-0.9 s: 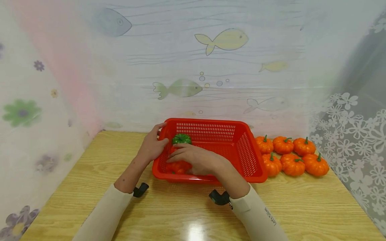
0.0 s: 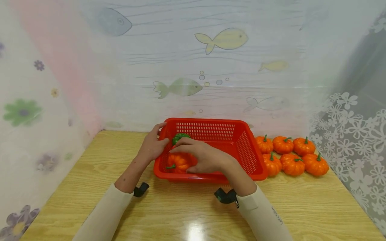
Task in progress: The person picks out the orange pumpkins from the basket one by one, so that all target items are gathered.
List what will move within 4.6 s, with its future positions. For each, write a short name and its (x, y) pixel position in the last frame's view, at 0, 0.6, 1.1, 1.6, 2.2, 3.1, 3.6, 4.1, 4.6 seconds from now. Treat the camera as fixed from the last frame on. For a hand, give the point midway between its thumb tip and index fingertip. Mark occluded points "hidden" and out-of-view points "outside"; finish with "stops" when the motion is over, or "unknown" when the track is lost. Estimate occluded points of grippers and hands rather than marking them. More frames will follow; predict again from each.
small orange pumpkin: (180, 162) (186, 159) (193, 158) (206, 157) (225, 159) (249, 161) (258, 163) (267, 165) (272, 166)
right hand: (177, 163) (183, 159) (192, 157) (205, 158) (225, 160) (250, 162) (260, 165) (269, 165) (273, 166)

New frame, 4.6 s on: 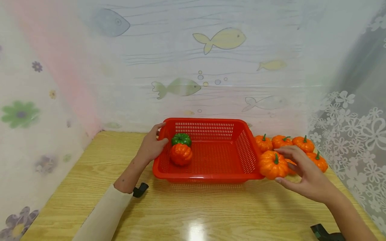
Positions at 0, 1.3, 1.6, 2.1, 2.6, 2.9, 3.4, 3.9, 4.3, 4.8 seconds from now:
small orange pumpkin: (273, 165) (278, 185) stops
right hand: (274, 165) (277, 185) (276, 187) (276, 187) (276, 184) (275, 174) (259, 166) (237, 160) (222, 159) (207, 155)

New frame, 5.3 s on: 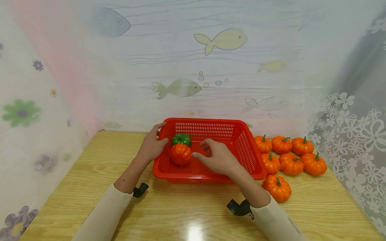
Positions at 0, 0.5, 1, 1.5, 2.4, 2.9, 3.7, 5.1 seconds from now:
small orange pumpkin: (181, 154) (181, 154) (180, 154) (178, 157) (180, 159) (183, 157) (202, 156) (256, 163)
right hand: (195, 151) (188, 148) (179, 148) (176, 154) (177, 151) (182, 155) (202, 158) (255, 163)

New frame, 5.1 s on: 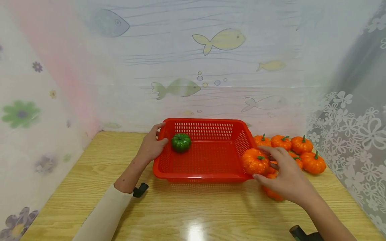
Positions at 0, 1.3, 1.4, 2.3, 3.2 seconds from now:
small orange pumpkin: (255, 162) (295, 171) (298, 172) (302, 185) (302, 186)
right hand: (254, 162) (294, 171) (296, 171) (303, 185) (300, 177)

